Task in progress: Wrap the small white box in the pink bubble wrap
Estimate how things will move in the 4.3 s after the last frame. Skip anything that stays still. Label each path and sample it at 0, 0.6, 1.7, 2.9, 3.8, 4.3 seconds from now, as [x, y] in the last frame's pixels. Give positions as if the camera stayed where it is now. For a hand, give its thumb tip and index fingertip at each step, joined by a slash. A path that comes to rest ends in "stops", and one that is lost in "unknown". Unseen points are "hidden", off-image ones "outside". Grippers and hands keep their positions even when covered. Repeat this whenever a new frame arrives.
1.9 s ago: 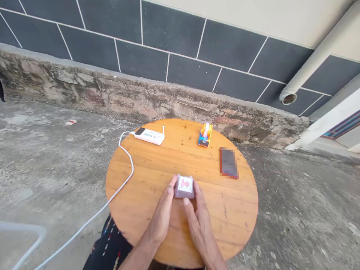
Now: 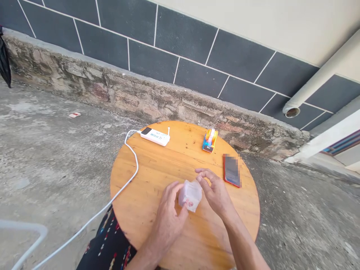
small white box with red logo: [190, 197] [187, 214] [193, 196] [196, 192] stops
pink bubble wrap sheet: [191, 195] [190, 199] [194, 187] [193, 191] [189, 180] [193, 187]
smartphone in red case: [232, 170] [232, 170] [231, 169] [228, 157] stops
left hand: [183, 202]/[184, 185] [186, 212]/[184, 183] [189, 203]/[190, 187] [170, 188]/[172, 187] [172, 170]/[174, 164] [173, 168]/[174, 161]
right hand: [199, 176]/[197, 182] [206, 164]/[205, 170] [227, 180]/[238, 171] [213, 194]/[215, 206] [209, 184]/[203, 176] [204, 222]/[202, 226]

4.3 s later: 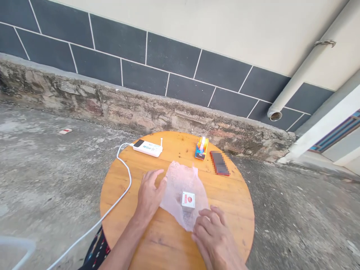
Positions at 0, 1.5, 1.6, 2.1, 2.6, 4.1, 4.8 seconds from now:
pink bubble wrap sheet: [184, 195] [184, 211] [184, 208] [185, 204] stops
left hand: [165, 177]/[166, 170] [175, 186]/[183, 188] [173, 185]/[181, 183] [171, 183]/[177, 180] [170, 181]/[175, 182] [175, 187]/[179, 177] [173, 183]/[174, 171]
right hand: [197, 230]/[194, 235] [204, 187]/[197, 181] [204, 186]/[199, 178] [204, 184]/[199, 183] [205, 184]/[201, 179] [200, 188]/[198, 178] [202, 186]/[203, 176]

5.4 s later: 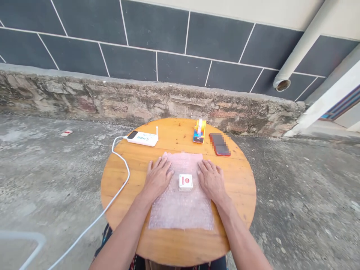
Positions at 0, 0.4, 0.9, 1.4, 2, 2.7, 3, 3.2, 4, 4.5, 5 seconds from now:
small white box with red logo: [186, 182] [186, 182] [186, 182] [186, 182] [194, 183] [227, 184] stops
left hand: [171, 171]/[172, 164] [171, 194]/[173, 181] [173, 202]/[174, 181] [172, 204]/[173, 180] [175, 205]/[172, 181] [174, 204]/[173, 181] [174, 204]/[173, 181] [173, 205]/[172, 181] [172, 201]/[171, 182] [173, 201]/[172, 182] [186, 199]/[187, 178]
right hand: [202, 171]/[199, 163] [198, 175]/[195, 165] [202, 193]/[200, 178] [208, 196]/[204, 182] [201, 187]/[197, 173] [197, 203]/[191, 189] [204, 212]/[199, 197] [213, 211]/[208, 201] [186, 183]/[183, 173] [183, 176]/[181, 167] [186, 173]/[181, 165]

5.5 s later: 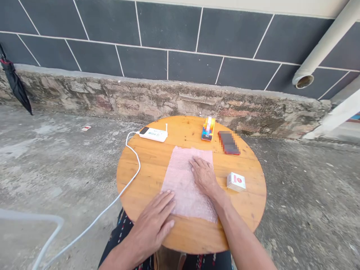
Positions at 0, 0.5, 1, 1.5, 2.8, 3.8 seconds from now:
left hand: [169, 220]/[177, 201] [184, 181]/[189, 173] [182, 184]/[188, 173] [182, 184]/[189, 174] [182, 184]/[188, 175] [172, 204]/[179, 198]
right hand: [194, 168]/[190, 161] [194, 168]/[189, 161] [190, 198]/[186, 179] [225, 229]/[213, 214] [197, 200]/[190, 185] [202, 213]/[196, 196]

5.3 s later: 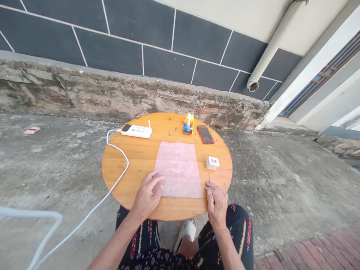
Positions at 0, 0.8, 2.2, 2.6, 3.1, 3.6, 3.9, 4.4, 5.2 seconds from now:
small white box with red logo: [213, 163] [213, 163] [178, 167] stops
pink bubble wrap sheet: [178, 170] [178, 170] [178, 170] [178, 170] [178, 170] [178, 170] [178, 170] [178, 170] [176, 160]
left hand: [160, 185]/[165, 180] [160, 184]/[164, 181] [158, 183]/[165, 181] [158, 183]/[165, 182] [159, 184]/[166, 182] [159, 183]/[166, 182] [159, 184]/[166, 182] [159, 184]/[166, 182] [168, 175]/[171, 178]
right hand: [210, 192]/[205, 190] [220, 171]/[224, 160] [179, 172]/[178, 161] [179, 171]/[177, 161] [178, 170]/[177, 160] [179, 171]/[177, 160] [179, 171]/[176, 160] [184, 174]/[180, 164] [189, 174]/[187, 177]

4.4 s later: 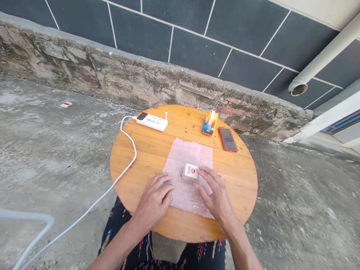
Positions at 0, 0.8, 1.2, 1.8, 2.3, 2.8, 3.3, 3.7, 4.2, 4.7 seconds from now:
small white box with red logo: [190, 173] [190, 173] [190, 173] [190, 173] [191, 172] [192, 171] [194, 171] [194, 171] [192, 184] [192, 183]
pink bubble wrap sheet: [188, 176] [191, 166] [190, 162] [190, 163] [190, 176] [189, 176] [190, 163] [191, 163] [189, 174] [191, 171]
left hand: [167, 190]/[176, 190] [180, 184]/[183, 188] [185, 169]/[188, 171] [185, 171]/[187, 174] [173, 195]/[182, 197] [173, 195]/[180, 198] [185, 172]/[190, 173] [191, 169]/[192, 170] [185, 181]/[186, 183] [183, 180]/[185, 181]
right hand: [199, 186]/[196, 172] [207, 190]/[203, 193] [206, 178]/[206, 167] [210, 179]/[209, 170] [196, 180]/[191, 163] [198, 177]/[193, 161] [211, 183]/[209, 170] [212, 172]/[211, 165] [208, 180]/[207, 173] [204, 199]/[195, 189]

